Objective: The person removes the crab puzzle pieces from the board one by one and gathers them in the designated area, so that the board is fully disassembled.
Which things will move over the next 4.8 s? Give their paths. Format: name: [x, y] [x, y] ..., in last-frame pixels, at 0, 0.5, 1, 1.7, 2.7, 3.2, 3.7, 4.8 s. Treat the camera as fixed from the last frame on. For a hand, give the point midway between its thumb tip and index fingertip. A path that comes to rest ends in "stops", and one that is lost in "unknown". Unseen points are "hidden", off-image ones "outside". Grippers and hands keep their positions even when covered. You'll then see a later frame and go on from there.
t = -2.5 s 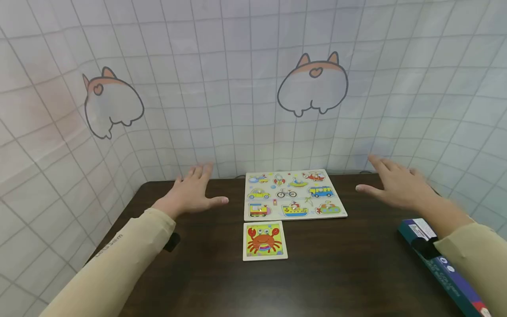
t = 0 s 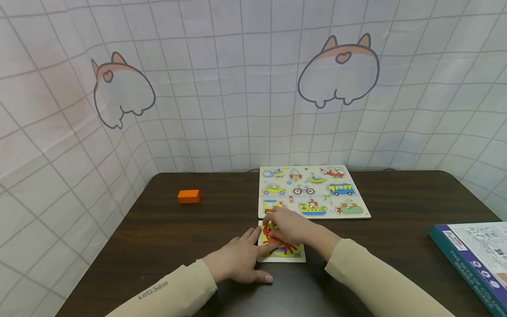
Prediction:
crab puzzle corner piece with red claw: [268, 232] [268, 231] [266, 229] [313, 217] [313, 229] [310, 228] [309, 227] hidden
right hand: [265, 228] [265, 226] [263, 224] [307, 210] [312, 228] [310, 225] [310, 224] [272, 230]

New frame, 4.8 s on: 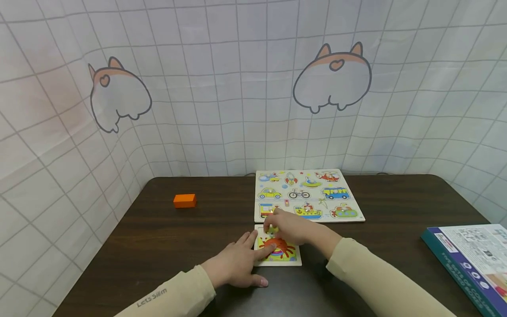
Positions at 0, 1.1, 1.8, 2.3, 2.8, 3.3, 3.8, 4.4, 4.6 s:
yellow puzzle piece with crab eyes: [273, 232] [275, 231] [313, 223] [325, 232] [324, 230] [322, 229] [323, 229] hidden hidden
right hand: [269, 233] [272, 227] [308, 216] [320, 223] [324, 230] [323, 228] [324, 228] [294, 231] [284, 234]

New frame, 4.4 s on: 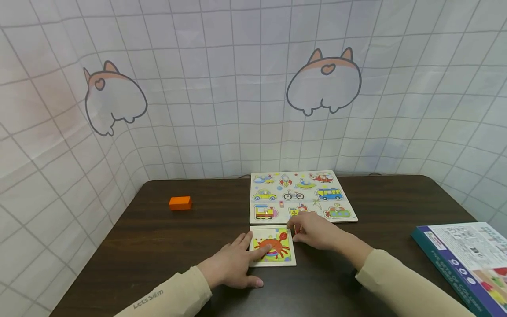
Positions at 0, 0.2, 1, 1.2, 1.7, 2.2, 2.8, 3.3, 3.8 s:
crab puzzle corner piece with red claw and blue patch: [283, 235] [283, 235] [282, 233] [282, 233] [281, 231] [290, 225] [341, 225] [339, 230] [337, 230]
right hand: [288, 231] [279, 235] [277, 237] [277, 237] [278, 227] [287, 219] [335, 220] [337, 226] [334, 229]

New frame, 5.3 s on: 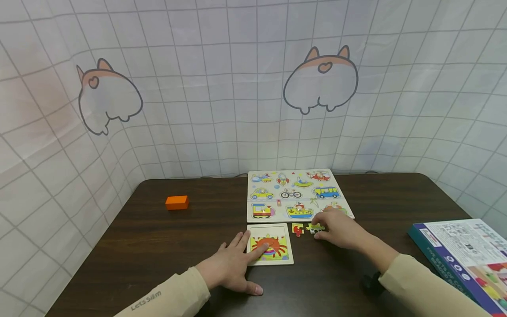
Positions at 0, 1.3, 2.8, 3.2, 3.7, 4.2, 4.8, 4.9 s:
right hand: [309, 229] [299, 228] [300, 229] [308, 225] [333, 229] [332, 230] [313, 226] [302, 227]

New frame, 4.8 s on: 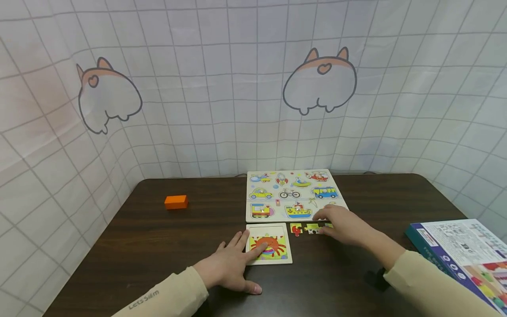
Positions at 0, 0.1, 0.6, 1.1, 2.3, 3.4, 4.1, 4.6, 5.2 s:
crab puzzle edge piece with red legs: [257, 241] [257, 241] [257, 241] [257, 243] [307, 242] [300, 242] stops
right hand: [312, 225] [301, 227] [263, 236] [259, 238] [305, 235] [300, 242] [300, 241] [300, 242] [294, 226]

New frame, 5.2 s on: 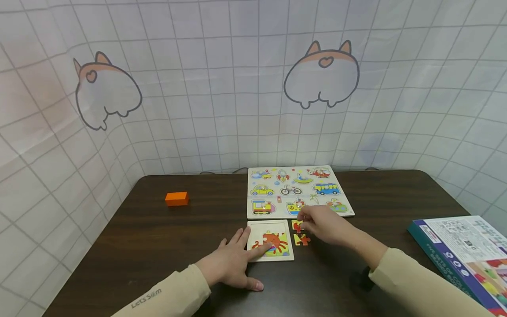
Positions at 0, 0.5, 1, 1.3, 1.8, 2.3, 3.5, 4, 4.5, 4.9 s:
orange crab body puzzle piece: [270, 239] [270, 239] [269, 238] [270, 238] [272, 234] [322, 236] [320, 240] stops
right hand: [295, 223] [268, 234] [269, 234] [269, 233] [272, 222] [315, 223] [319, 239] stops

